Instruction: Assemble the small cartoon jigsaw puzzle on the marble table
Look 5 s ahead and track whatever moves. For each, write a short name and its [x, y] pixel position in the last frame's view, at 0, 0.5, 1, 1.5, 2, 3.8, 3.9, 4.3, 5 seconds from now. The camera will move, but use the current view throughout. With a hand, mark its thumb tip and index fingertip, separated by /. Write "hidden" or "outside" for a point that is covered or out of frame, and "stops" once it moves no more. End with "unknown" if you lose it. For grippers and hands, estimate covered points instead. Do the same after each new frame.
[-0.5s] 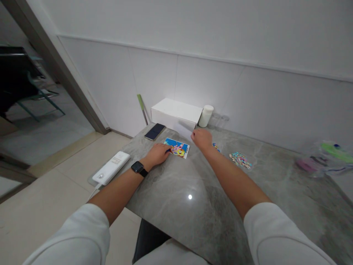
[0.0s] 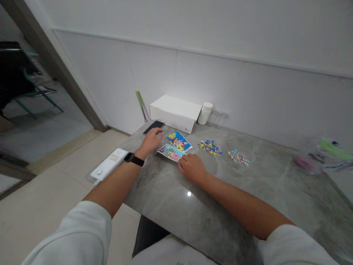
pastel cartoon picture card: [171, 152] [174, 156] [179, 150] stops
pile of pastel puzzle pieces: [238, 157] [238, 157] [238, 157] [238, 157] [235, 155] [255, 184] [257, 185] stops
right hand: [179, 163]/[181, 164] [176, 165]/[177, 164] [180, 159]/[181, 157] [181, 161]/[181, 156] [237, 162]/[234, 158] [255, 194]/[251, 181] [259, 193]/[253, 179] [259, 177]/[255, 173] [251, 177]/[249, 174]

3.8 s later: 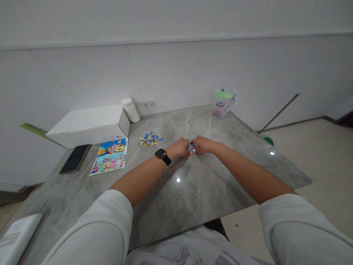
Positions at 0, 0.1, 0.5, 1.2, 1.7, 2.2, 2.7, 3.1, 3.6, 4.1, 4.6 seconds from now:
small dark and white puzzle piece: hidden hidden hidden hidden hidden [159, 154] [154, 162] [156, 162] [156, 170] [158, 167] [158, 167]
left hand: [189, 155]/[190, 147] [188, 153]/[190, 144] [157, 158]/[159, 150] [148, 165]/[152, 163] [151, 167]/[156, 164] [148, 162]/[149, 159] [154, 164]/[154, 167] [155, 166]/[156, 167] [145, 161]/[146, 160] [151, 166]/[152, 163] [153, 167]/[154, 165]
right hand: [197, 154]/[192, 146] [198, 152]/[192, 144] [192, 141]/[190, 139] [188, 144]/[188, 142] [187, 144]/[188, 142] [161, 156]/[159, 154] [156, 164]/[155, 161] [159, 164]/[156, 161] [159, 172]/[157, 169] [160, 170]/[158, 166] [192, 149]/[190, 148]

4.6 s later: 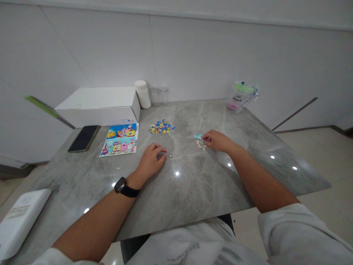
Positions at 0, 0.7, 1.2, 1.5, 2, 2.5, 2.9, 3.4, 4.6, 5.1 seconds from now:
left hand: [165, 155]/[166, 153] [164, 153]/[166, 151] [167, 153]/[170, 150] [182, 146]/[185, 142] [193, 135]/[193, 135] [195, 133]/[193, 134] [196, 134]/[193, 135] [196, 133]/[194, 133] [195, 134]/[192, 135] [199, 129]/[197, 129]
right hand: [205, 142]/[203, 140] [206, 138]/[204, 135] [208, 138]/[205, 136] [216, 136]/[213, 136] [217, 134]/[213, 133] [216, 134]/[213, 134] [216, 135]/[214, 135] [214, 134]/[212, 134] [211, 133]/[208, 132] [213, 132]/[209, 131]

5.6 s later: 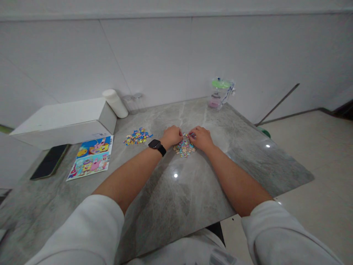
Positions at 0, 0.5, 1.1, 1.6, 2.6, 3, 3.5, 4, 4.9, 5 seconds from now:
left hand: [181, 137]/[180, 137] [171, 142]/[172, 143] [182, 135]/[181, 135] [176, 134]/[178, 135] [167, 146]/[170, 146] [176, 147]/[176, 145] [178, 148]/[175, 149] [174, 142]/[172, 141] [176, 149]/[175, 150] [176, 147]/[175, 148]
right hand: [189, 136]/[189, 135] [189, 136]/[190, 136] [190, 129]/[190, 131] [192, 133]/[190, 131] [179, 146]/[178, 146] [184, 138]/[183, 138] [183, 140]/[182, 139] [190, 135]/[190, 135] [185, 151]/[182, 150] [185, 151]/[182, 151]

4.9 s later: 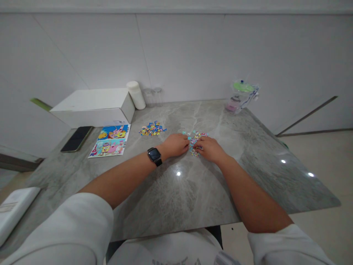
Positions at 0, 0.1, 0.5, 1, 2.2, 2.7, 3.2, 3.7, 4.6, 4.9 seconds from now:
left hand: [188, 147]/[186, 148] [188, 145]/[187, 145] [189, 144]/[188, 144] [203, 153]/[202, 150] [184, 139]/[185, 139] [197, 141]/[197, 139] [204, 142]/[202, 140] [205, 141]/[202, 141] [176, 150]/[178, 150] [152, 147]/[154, 147]
right hand: [196, 150]/[193, 149] [196, 150]/[193, 149] [198, 150]/[197, 150] [214, 151]/[212, 151] [207, 144]/[204, 141] [217, 143]/[217, 140] [209, 145]/[208, 144] [211, 141]/[210, 142] [217, 143]/[216, 143] [212, 145]/[214, 144]

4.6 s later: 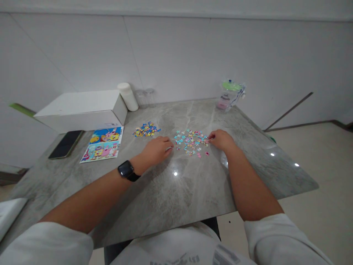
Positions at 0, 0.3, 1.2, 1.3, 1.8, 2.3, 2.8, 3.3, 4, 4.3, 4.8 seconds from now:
left hand: [171, 149]/[173, 149] [147, 147]/[149, 147] [140, 156]/[144, 156] [142, 158]/[145, 158] [144, 160]/[147, 159] [145, 161]/[148, 161] [145, 160]/[148, 161] [145, 160]/[148, 160] [143, 158]/[146, 159] [142, 158]/[146, 159] [138, 156]/[143, 155]
right hand: [209, 140]/[209, 140] [206, 142]/[207, 141] [207, 141]/[207, 141] [209, 139]/[208, 139] [203, 138]/[202, 138] [185, 145]/[182, 145] [184, 145]/[181, 142] [189, 141]/[186, 138] [187, 140]/[184, 139] stops

